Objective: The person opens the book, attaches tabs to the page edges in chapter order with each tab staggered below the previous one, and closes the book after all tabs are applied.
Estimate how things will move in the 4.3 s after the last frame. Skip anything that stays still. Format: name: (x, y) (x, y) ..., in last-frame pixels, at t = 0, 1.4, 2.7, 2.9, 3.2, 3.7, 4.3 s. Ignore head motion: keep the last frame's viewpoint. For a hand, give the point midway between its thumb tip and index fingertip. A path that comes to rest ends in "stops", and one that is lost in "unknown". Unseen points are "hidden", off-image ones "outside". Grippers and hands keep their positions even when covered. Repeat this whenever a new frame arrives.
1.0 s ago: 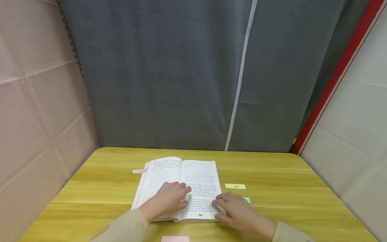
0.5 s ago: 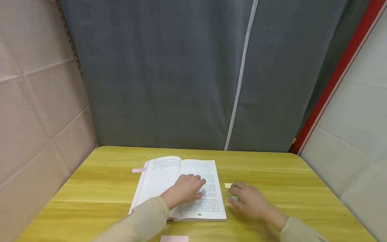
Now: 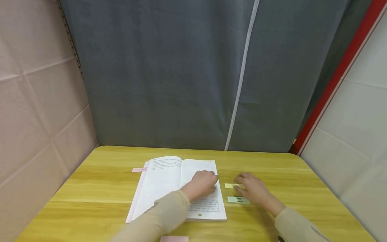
yellow marked sticky tab: (235, 186) (235, 187) (236, 182) (233, 180) (226, 181) (217, 185) (208, 193)
yellow sticky note pad: (235, 186) (235, 187) (236, 182) (233, 180) (226, 181) (217, 186) (207, 193)
left hand: (214, 187) (228, 187) (229, 184) (227, 181) (220, 179) (211, 187) (199, 197)
right hand: (235, 187) (236, 189) (237, 186) (236, 184) (232, 183) (224, 186) (217, 192)

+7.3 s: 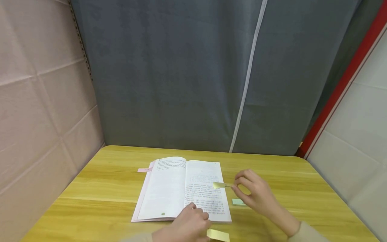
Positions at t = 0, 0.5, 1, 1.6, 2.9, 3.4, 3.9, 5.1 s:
yellow marked sticky tab: (224, 185) (225, 179) (227, 177) (227, 181) (228, 184) stops
left hand: (207, 238) outside (212, 215) (217, 191) (224, 196) (223, 196) (222, 196) (210, 213)
right hand: (234, 189) (233, 183) (234, 178) (234, 181) (234, 184) (235, 184) (236, 185) (231, 191)

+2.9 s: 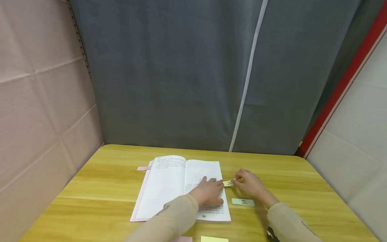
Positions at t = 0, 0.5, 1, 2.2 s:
left hand: (224, 195) (222, 196) (221, 196) (209, 212)
right hand: (234, 183) (235, 184) (235, 184) (230, 190)

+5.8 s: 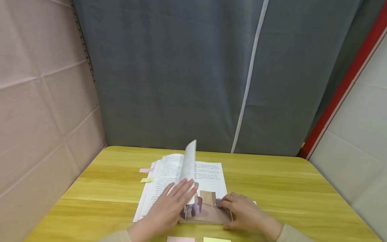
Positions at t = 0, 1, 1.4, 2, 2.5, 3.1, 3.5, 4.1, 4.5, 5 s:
left hand: (186, 201) (195, 215) (195, 213) (190, 206) (184, 201) (195, 211) (196, 211) (193, 211) (191, 206) (186, 203)

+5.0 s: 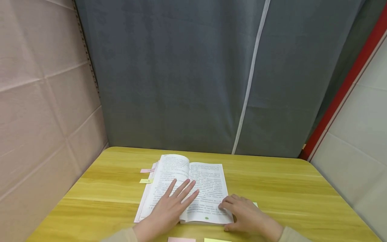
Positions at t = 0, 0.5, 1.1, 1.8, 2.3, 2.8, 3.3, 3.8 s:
left hand: (187, 204) (192, 214) (194, 216) (194, 207) (187, 204) (193, 214) stops

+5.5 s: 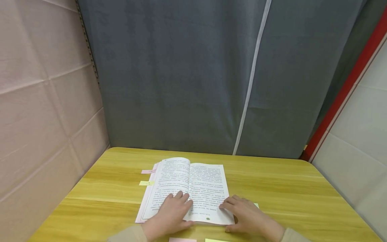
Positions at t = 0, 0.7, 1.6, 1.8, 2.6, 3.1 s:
left hand: (191, 217) (191, 216) (194, 203) (192, 205) (180, 206) (165, 212)
right hand: (223, 221) (223, 221) (222, 221) (222, 221) (222, 220) (216, 208)

